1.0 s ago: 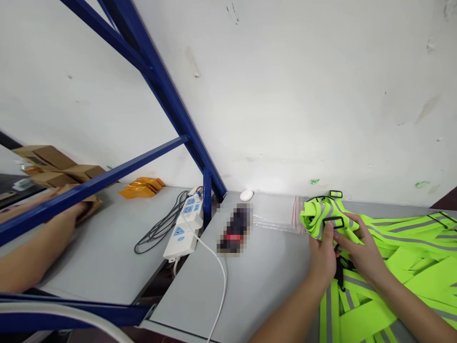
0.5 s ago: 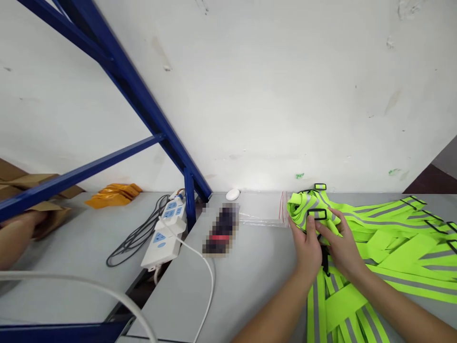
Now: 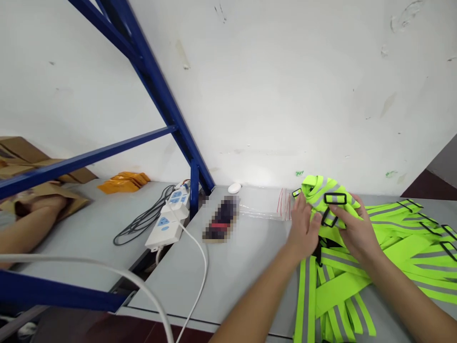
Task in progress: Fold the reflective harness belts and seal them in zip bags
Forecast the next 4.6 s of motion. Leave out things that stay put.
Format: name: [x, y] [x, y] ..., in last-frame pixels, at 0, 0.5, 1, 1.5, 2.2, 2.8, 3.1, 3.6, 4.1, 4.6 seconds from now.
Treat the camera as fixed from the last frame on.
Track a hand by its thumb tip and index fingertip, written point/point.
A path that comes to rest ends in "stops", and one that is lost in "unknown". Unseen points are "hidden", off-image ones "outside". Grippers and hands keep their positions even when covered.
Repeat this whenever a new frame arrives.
folded neon reflective harness belt: [328, 199] [336, 198] [333, 205] [348, 211] [331, 227] [333, 241] [334, 243] [341, 245] [338, 246] [330, 248]
clear zip bag: hidden [267, 203] [273, 188] [315, 199] [308, 196] [318, 198] [318, 198] [318, 198] [318, 198] [312, 200]
left hand: [322, 212]/[323, 198] [275, 204]/[275, 206] [281, 199]/[282, 202] [316, 218]/[318, 222] [306, 209]/[312, 207] [320, 207]/[330, 205] [331, 220]/[341, 216] [331, 217]/[329, 224] [323, 205]/[329, 220] [306, 220]/[307, 223]
right hand: [332, 205]/[340, 196] [342, 208]/[345, 194] [343, 216]/[337, 205] [363, 225]/[356, 218] [346, 236]/[333, 234] [341, 252]/[338, 258] [342, 253]/[335, 243] [337, 269]/[346, 236] [349, 259]/[341, 252] [335, 259]/[331, 260]

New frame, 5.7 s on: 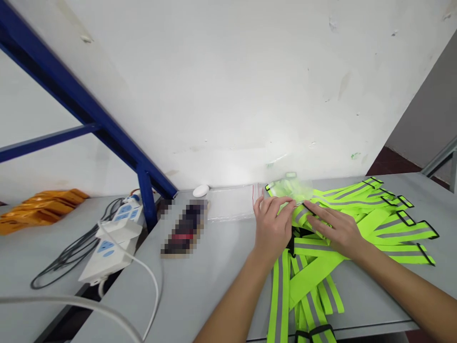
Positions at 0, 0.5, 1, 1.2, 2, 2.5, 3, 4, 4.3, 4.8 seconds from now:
folded neon reflective harness belt: [307, 217] [320, 214] [318, 216] [319, 217] [323, 214] [315, 215] [312, 210] [308, 207] [309, 204] [301, 206]
clear zip bag: [291, 184] [302, 174] [293, 190] [293, 189] [288, 194] [290, 193] [288, 190] [287, 188] [286, 186] [282, 194]
left hand: [290, 210]/[299, 204] [307, 220]/[303, 195] [300, 208]/[303, 203] [297, 206]/[302, 206] [300, 212]/[304, 220] [294, 209]/[295, 224] [295, 209]/[295, 225] [292, 203]/[290, 215] [296, 203]/[294, 215] [293, 201]/[287, 211]
right hand: [318, 220]/[305, 220] [319, 214]/[317, 204] [315, 221]/[317, 206] [313, 223]/[315, 208] [321, 219]/[322, 208] [323, 218]/[309, 216] [320, 216]/[309, 217] [314, 217]/[303, 215] [317, 211]/[304, 208] [306, 220]/[297, 219]

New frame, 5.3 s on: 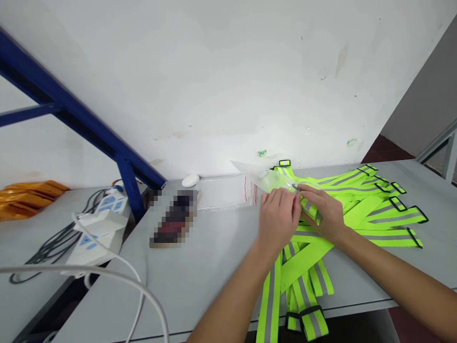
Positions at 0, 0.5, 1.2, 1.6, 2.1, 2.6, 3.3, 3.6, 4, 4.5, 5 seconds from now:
folded neon reflective harness belt: [303, 200] [312, 192] [317, 190] [311, 199] [311, 197] [309, 198] [300, 206] [303, 216] [299, 213] [299, 210] [297, 205]
clear zip bag: [268, 178] [282, 161] [295, 158] [293, 176] [288, 170] [283, 173] [288, 180] [295, 184] [291, 182] [293, 188] [291, 191]
left hand: [297, 198]/[296, 207] [291, 194]/[282, 199] [308, 197]/[303, 188] [304, 198]/[299, 198] [306, 201]/[302, 214] [303, 209]/[301, 218] [299, 194]/[303, 192] [311, 210]/[311, 208] [300, 203]/[309, 203] [304, 208]/[315, 205] [299, 203]/[306, 204]
right hand: [300, 208]/[297, 195] [317, 186]/[322, 178] [324, 180]/[326, 173] [314, 188]/[310, 188] [318, 186]/[320, 184] [316, 187]/[310, 189] [306, 206]/[315, 190] [307, 198]/[330, 206] [313, 218]/[318, 198] [314, 200]/[331, 214] [297, 227]/[301, 186]

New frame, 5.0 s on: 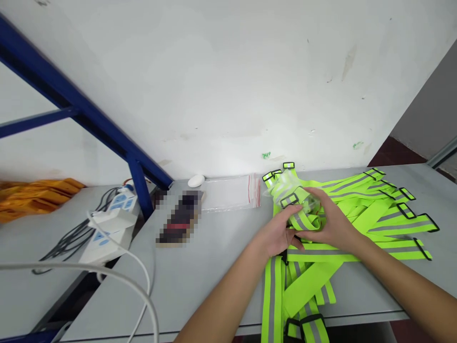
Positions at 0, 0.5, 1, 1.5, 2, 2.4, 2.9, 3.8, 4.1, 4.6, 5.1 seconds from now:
folded neon reflective harness belt: [300, 210] [302, 196] [302, 201] [279, 198] [271, 201] [276, 207] [276, 216] [275, 215] [274, 213] [277, 212] [280, 214]
clear zip bag: [294, 195] [299, 191] [299, 196] [278, 197] [272, 201] [278, 208] [279, 219] [275, 218] [275, 216] [279, 214] [282, 216]
left hand: [303, 208]/[309, 208] [301, 203]/[310, 217] [299, 211]/[291, 226] [286, 216]/[285, 222] [291, 216]/[288, 200] [281, 203]/[283, 211] [287, 246]/[291, 206] [276, 228]/[274, 227] [267, 219]/[274, 225] [280, 238]/[288, 223] [276, 229]/[287, 216]
right hand: [299, 232]/[305, 190] [309, 203]/[317, 194] [305, 221]/[308, 192] [298, 206]/[312, 215] [299, 203]/[298, 207] [297, 226]/[304, 236] [305, 220]/[300, 224] [295, 232]/[296, 241] [290, 241]/[290, 251] [303, 228]/[302, 236] [303, 232]/[302, 239]

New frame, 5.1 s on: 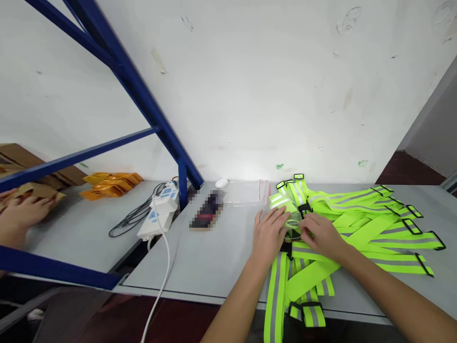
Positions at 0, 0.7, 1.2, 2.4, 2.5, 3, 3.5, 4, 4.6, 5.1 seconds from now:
folded neon reflective harness belt: [286, 212] [284, 208] [283, 204] [284, 195] [284, 191] [286, 186] [301, 217] [303, 220] [313, 224] [309, 229]
clear zip bag: [287, 214] [285, 209] [284, 206] [284, 197] [284, 192] [286, 186] [301, 215] [303, 218] [314, 224] [309, 228]
left hand: [281, 225]/[291, 216] [284, 222]/[283, 224] [281, 221]/[288, 223] [278, 208]/[278, 191] [275, 199]/[269, 189] [279, 188]/[269, 160] [293, 202]/[296, 189] [299, 215]/[303, 197] [322, 243]/[307, 206] [322, 247]/[307, 206]
right hand: [303, 228]/[302, 234] [301, 222]/[297, 226] [298, 228]/[290, 231] [300, 213]/[293, 209] [298, 208]/[292, 205] [306, 163]/[304, 159] [300, 201]/[295, 193] [303, 223]/[301, 219] [336, 221]/[320, 217] [320, 226]/[318, 235]

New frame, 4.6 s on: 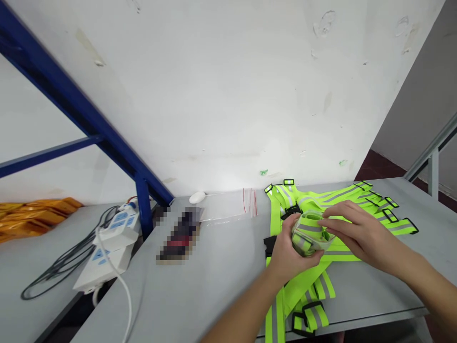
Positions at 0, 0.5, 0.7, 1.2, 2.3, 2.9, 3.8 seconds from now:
clear zip bag: [311, 235] [305, 239] [303, 240] [301, 238] [304, 235] [306, 232] [308, 233]
left hand: [320, 253]/[300, 215] [320, 258]/[299, 215] [319, 258]/[299, 214] [317, 256]/[299, 213] [314, 256]/[311, 224] [317, 248]/[312, 218] [310, 230]/[311, 223]
right hand: [334, 231]/[317, 229] [317, 236]/[316, 247] [317, 236]/[323, 248] [303, 236]/[300, 243] [305, 275]/[306, 259] [320, 235]/[324, 220] [313, 225]/[311, 225]

